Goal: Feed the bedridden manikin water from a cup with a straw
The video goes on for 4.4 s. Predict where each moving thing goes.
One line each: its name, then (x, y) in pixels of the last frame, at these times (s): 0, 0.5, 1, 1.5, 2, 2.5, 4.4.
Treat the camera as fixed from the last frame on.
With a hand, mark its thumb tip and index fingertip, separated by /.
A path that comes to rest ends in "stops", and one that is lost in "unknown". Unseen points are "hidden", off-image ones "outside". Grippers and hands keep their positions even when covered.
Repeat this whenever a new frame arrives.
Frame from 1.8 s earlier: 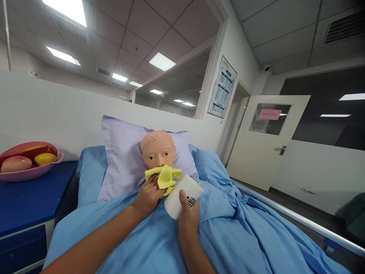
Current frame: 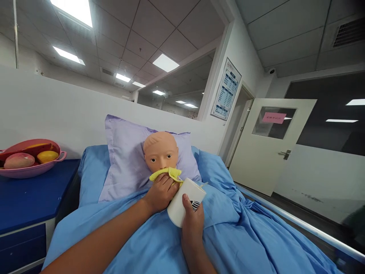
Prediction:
yellow cloth: (167, 174) (166, 180) (167, 171) (157, 180) (166, 174) (162, 171) hidden
white cup with straw: (186, 202) (186, 203) (186, 201) (185, 201) (187, 202) (186, 202) (168, 209)
left hand: (178, 190)/(180, 184) (168, 190)/(174, 184) (171, 184)/(176, 181) (157, 188)/(165, 182) (171, 185)/(177, 181) (165, 182)/(167, 173) unknown
right hand: (185, 192)/(188, 189) (185, 193)/(188, 189) (186, 192)/(188, 189) (186, 192)/(187, 190) (186, 193)/(189, 188) (185, 194)/(188, 189) (162, 205)/(169, 195)

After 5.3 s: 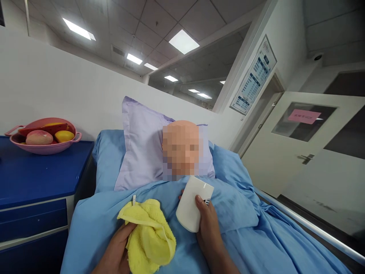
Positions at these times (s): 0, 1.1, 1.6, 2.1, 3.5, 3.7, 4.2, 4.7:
yellow cloth: (149, 234) (148, 234) (148, 234) (147, 233) (148, 232) (148, 231) (148, 230) (163, 214)
white cup with straw: (194, 204) (190, 206) (190, 206) (190, 206) (189, 207) (191, 207) (200, 205) (206, 201)
left hand: (144, 221)/(143, 209) (142, 215)/(141, 210) (142, 215)/(142, 210) (143, 218)/(141, 209) (142, 216)/(144, 211) (142, 218)/(143, 212) (141, 229)/(142, 218) unknown
right hand: (194, 194)/(189, 191) (186, 198)/(187, 193) (186, 199)/(186, 192) (186, 199)/(186, 191) (186, 199)/(187, 190) (187, 200)/(187, 191) (195, 199)/(199, 195) (208, 195)/(207, 189)

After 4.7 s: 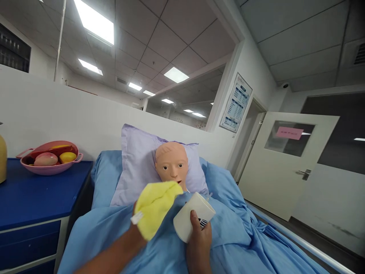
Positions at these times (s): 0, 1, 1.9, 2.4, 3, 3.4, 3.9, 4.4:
yellow cloth: (154, 230) (178, 199) (179, 194) (181, 194) (180, 195) (172, 201) (104, 201) (2, 207)

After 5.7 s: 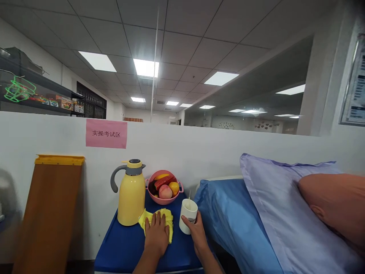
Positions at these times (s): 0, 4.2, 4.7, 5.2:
yellow cloth: (158, 219) (159, 227) stops
white cup with straw: (188, 216) (186, 217) (186, 216) (189, 242)
yellow thermos jug with grey handle: (132, 194) (132, 194) (132, 196) (129, 202)
left hand: (165, 226)/(164, 214) (101, 219)/(95, 210) (118, 174)/(118, 180) (126, 167)/(124, 175)
right hand: (184, 214)/(190, 206) (200, 256)/(208, 242) (179, 215)/(189, 210) (177, 239)/(190, 227)

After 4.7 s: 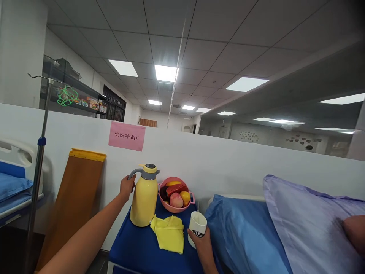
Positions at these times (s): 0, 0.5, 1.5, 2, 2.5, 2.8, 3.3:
white cup with straw: (197, 229) (200, 257) outside outside outside outside outside
yellow thermos jug with grey handle: (144, 197) (142, 207) outside outside outside outside outside
left hand: (136, 175)/(134, 181) (144, 171)/(142, 178) (187, 233)/(175, 228) (196, 268)/(181, 253) outside/(194, 259) outside/(205, 265) outside
right hand: (190, 227)/(200, 223) (188, 251)/(201, 242) outside outside outside outside outside

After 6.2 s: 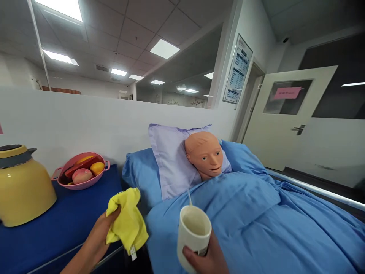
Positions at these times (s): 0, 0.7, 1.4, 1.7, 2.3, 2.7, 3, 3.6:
yellow cloth: (127, 221) (166, 213) (196, 207) (196, 209) stops
white cup with straw: (194, 238) (233, 201) (237, 203) stops
right hand: (181, 243)/(185, 224) (229, 197)/(226, 187) (233, 200)/(229, 190) (232, 198)/(228, 189) stops

